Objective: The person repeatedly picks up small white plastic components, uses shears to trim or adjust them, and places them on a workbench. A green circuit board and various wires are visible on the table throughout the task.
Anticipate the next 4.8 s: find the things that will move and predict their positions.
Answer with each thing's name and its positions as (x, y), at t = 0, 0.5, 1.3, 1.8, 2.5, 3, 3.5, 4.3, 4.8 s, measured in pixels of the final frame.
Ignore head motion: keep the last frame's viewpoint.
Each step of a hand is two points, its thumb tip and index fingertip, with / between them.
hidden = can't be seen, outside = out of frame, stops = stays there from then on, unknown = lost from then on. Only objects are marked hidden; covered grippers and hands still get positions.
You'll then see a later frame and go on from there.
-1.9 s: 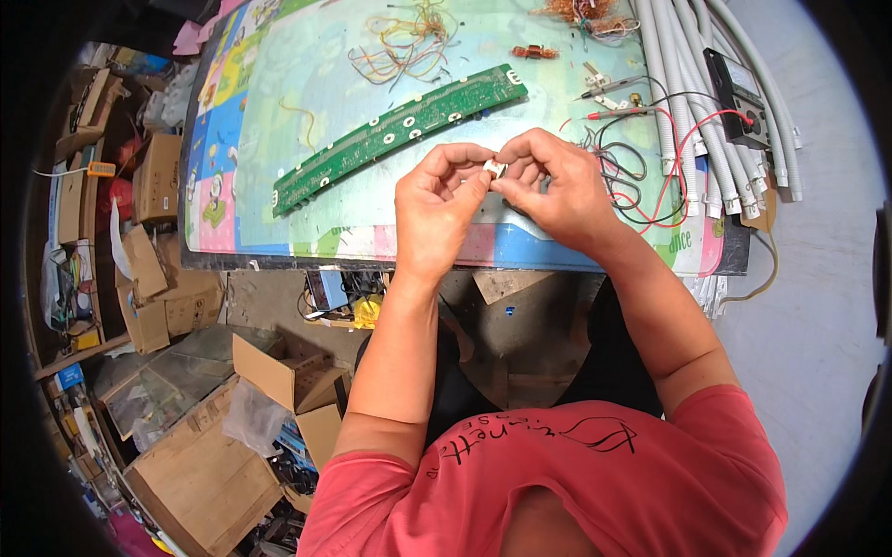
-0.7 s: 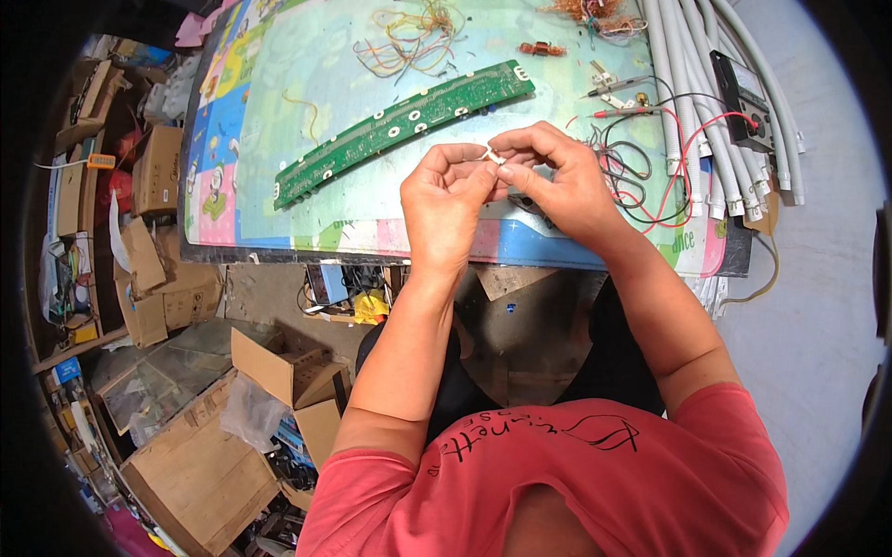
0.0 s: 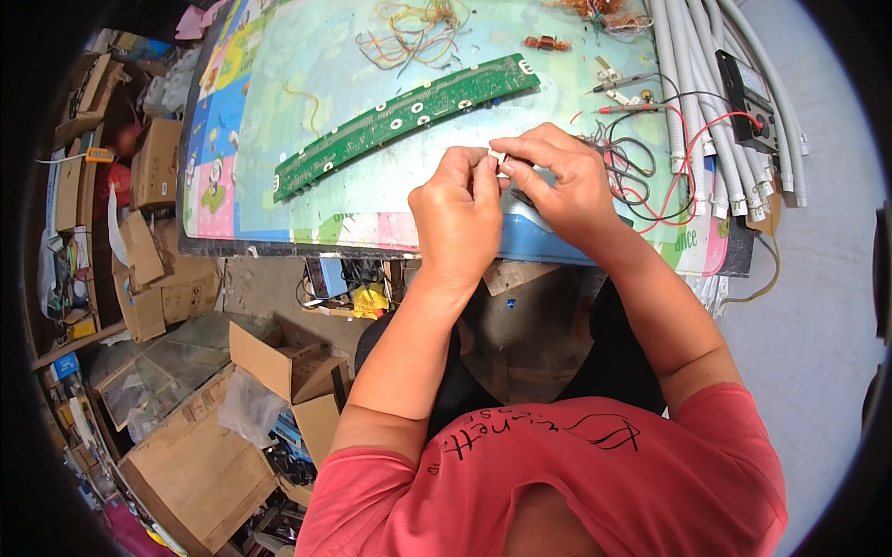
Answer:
left hand: (488, 160)/(491, 162) (479, 158)/(487, 161) (484, 163)/(486, 168) (489, 162)/(494, 163) (487, 172)/(483, 177) (465, 155)/(463, 161) (491, 163)/(491, 157) (499, 166)/(494, 146) (497, 166)/(496, 151)
right hand: (512, 167)/(503, 146) (511, 171)/(501, 147) (513, 171)/(504, 146) (520, 159)/(507, 136) (516, 172)/(506, 148) (527, 165)/(515, 153) (518, 161)/(507, 155) (527, 146)/(508, 159) (526, 142)/(515, 172)

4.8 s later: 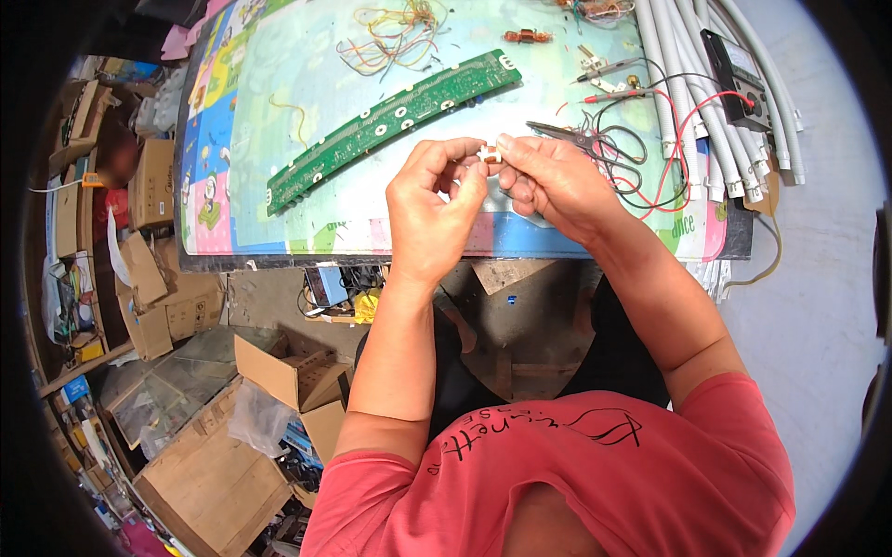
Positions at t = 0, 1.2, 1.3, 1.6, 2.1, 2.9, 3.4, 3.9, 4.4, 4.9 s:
small white plastic bobbin with copper winding: (489, 155) (486, 157) (485, 157) (485, 155) (486, 161) (488, 159) (488, 157) (458, 148) (441, 143) (414, 138)
large dark metal shears: (587, 139) (587, 139) (587, 139) (587, 139) (587, 139) (587, 139) (587, 139) (590, 143) (610, 137) (509, 140)
left hand: (479, 166)/(477, 151) (471, 167)/(475, 151) (472, 166)/(475, 150) (479, 168)/(473, 164) (475, 170)/(473, 167) (476, 168)/(476, 165) (485, 169)/(479, 142) (448, 148)/(461, 133) (429, 147)/(440, 128) (397, 145)/(412, 120)
right hand: (506, 138)/(498, 170) (499, 150)/(492, 155) (499, 151)/(492, 155) (496, 154)/(493, 158) (497, 156)/(495, 160) (500, 155)/(496, 160) (503, 148)/(489, 158) (620, 156)/(619, 141) (631, 157)/(639, 141) (508, 189)/(542, 152)

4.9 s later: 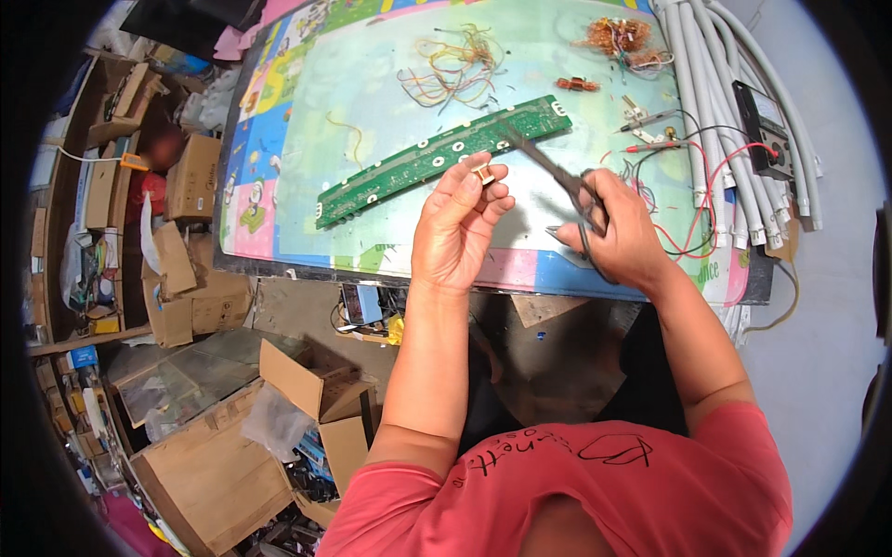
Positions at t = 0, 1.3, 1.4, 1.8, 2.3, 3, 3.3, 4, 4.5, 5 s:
small white plastic bobbin with copper winding: (484, 174) (455, 168) (455, 169) (459, 169) (461, 171) stops
large dark metal shears: (569, 185) (554, 200) (554, 201) (553, 207) (554, 208) (548, 209) (550, 207) (551, 218) stops
left hand: (470, 179)/(481, 157) (455, 173)/(451, 162) (455, 174)/(451, 162) (461, 175)/(456, 167) (462, 176)/(455, 171) (455, 182)/(455, 177) (456, 182)/(456, 178) (454, 189)/(459, 185) (451, 188)/(458, 185) (462, 186)/(457, 180)
right hand: (561, 229)/(592, 198) (552, 239)/(590, 209) (552, 239)/(590, 209) (546, 243)/(585, 215) (542, 245)/(582, 218) (541, 246)/(579, 217) (547, 247)/(583, 219) (547, 255)/(584, 243) (546, 252)/(579, 232) (538, 259)/(575, 244)

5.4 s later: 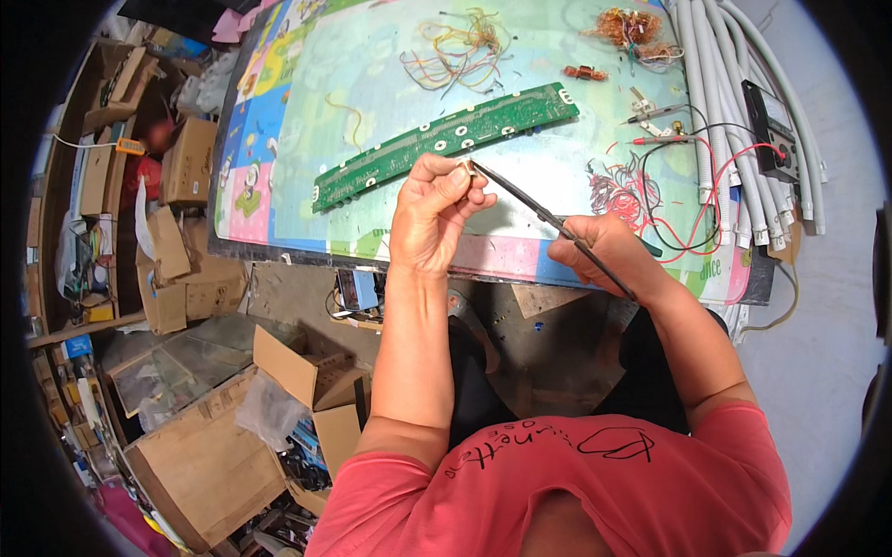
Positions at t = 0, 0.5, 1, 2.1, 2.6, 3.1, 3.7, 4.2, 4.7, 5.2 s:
small white plastic bobbin with copper winding: (468, 167) (473, 153) (469, 159) (550, 199) (565, 210) (545, 200) (538, 192) (535, 199) (525, 195) (534, 199)
large dark metal shears: (553, 221) (555, 205) (566, 198) (649, 173) stops
left hand: (458, 174)/(457, 168) (476, 163)/(475, 153) (454, 161)/(483, 179) (532, 185)/(543, 216) (554, 204)/(565, 227) (538, 204)/(550, 201) (531, 197)/(538, 187) (538, 214)/(535, 195) (532, 196)/(532, 182) (543, 210)/(540, 184)
right hand: (544, 251)/(575, 266) (544, 244)/(583, 231) (555, 229)/(595, 210) (605, 191)/(608, 172) (574, 212)/(574, 201) (572, 198)/(575, 197) (567, 197)/(570, 194) (571, 180)/(570, 182) (564, 191)/(565, 191) (590, 163)/(588, 168)

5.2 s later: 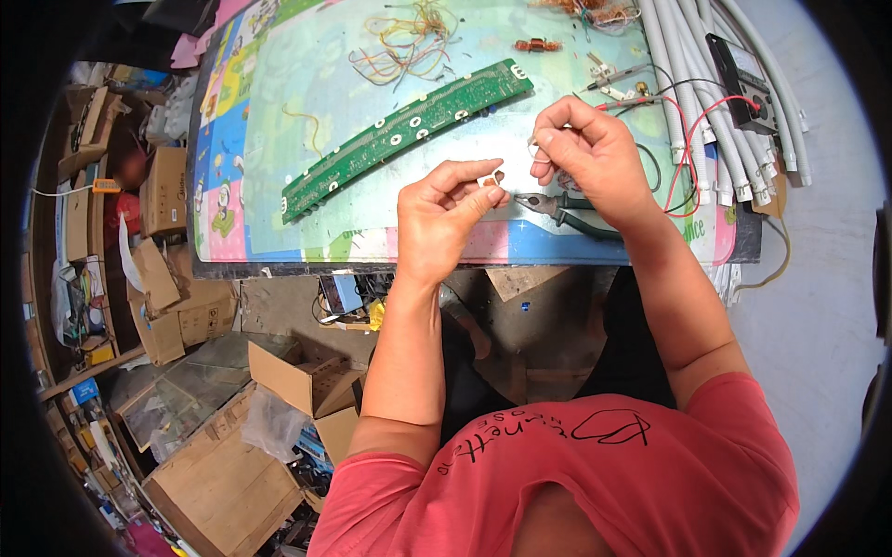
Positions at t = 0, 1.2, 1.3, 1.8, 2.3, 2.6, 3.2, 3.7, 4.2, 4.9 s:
small white plastic bobbin with copper winding: (488, 181) (473, 169) (463, 169) (466, 166) (495, 179) (500, 187) (500, 177) (502, 177) (504, 178) (497, 170)
left hand: (498, 192)/(493, 165) (480, 179)/(468, 161) (475, 178)/(460, 159) (475, 179)/(459, 158) (495, 187)/(486, 170) (503, 195)/(495, 179) (493, 184)/(492, 166) (501, 188)/(497, 164) (502, 189)/(500, 170) (483, 170)/(491, 176)
right hand: (539, 137)/(538, 142) (582, 130)/(581, 140) (557, 214)/(569, 218) (496, 310)/(500, 303) (517, 180)/(517, 167) (520, 186)/(527, 177) (519, 183)/(516, 170) (517, 177)/(515, 180) (518, 181)/(522, 190) (515, 173)/(517, 175)

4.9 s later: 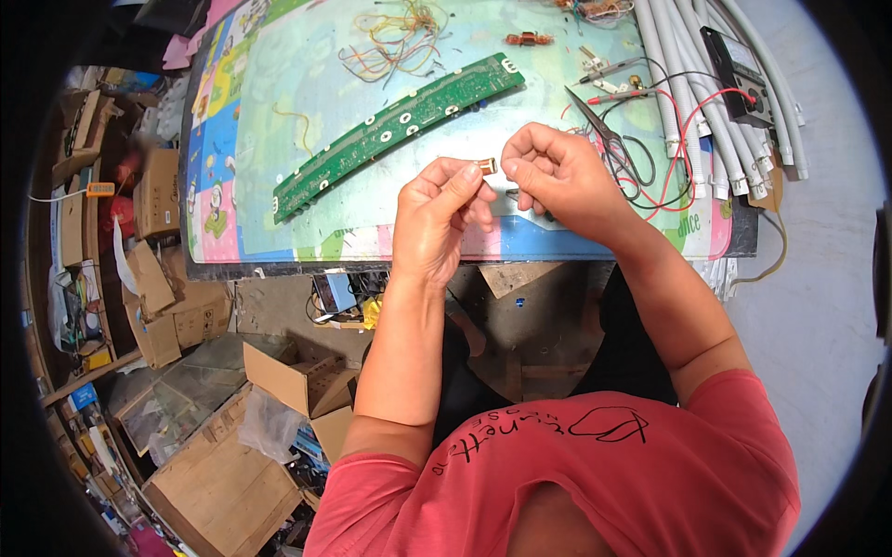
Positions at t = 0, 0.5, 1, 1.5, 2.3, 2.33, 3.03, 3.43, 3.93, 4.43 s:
small white plastic bobbin with copper winding: (486, 166) (486, 166) (488, 170) (461, 161) (470, 162) (469, 163) (422, 151) (417, 157) (435, 154) (443, 164)
left hand: (472, 166)/(480, 172) (468, 166)/(481, 171) (474, 170)/(481, 176) (453, 163)/(456, 171) (467, 166)/(466, 168) (468, 167)/(467, 169) (419, 156)/(421, 150) (400, 170)/(415, 153) (432, 161)/(436, 155) (431, 151)/(445, 158)
right hand: (504, 168)/(507, 170) (502, 178)/(513, 170) (543, 133)/(548, 129) (696, 64)/(687, 65) (486, 181)/(459, 142) (482, 182)/(458, 147) (699, 59)/(686, 51) (703, 63)/(695, 53) (493, 155)/(501, 169) (508, 141)/(506, 129)

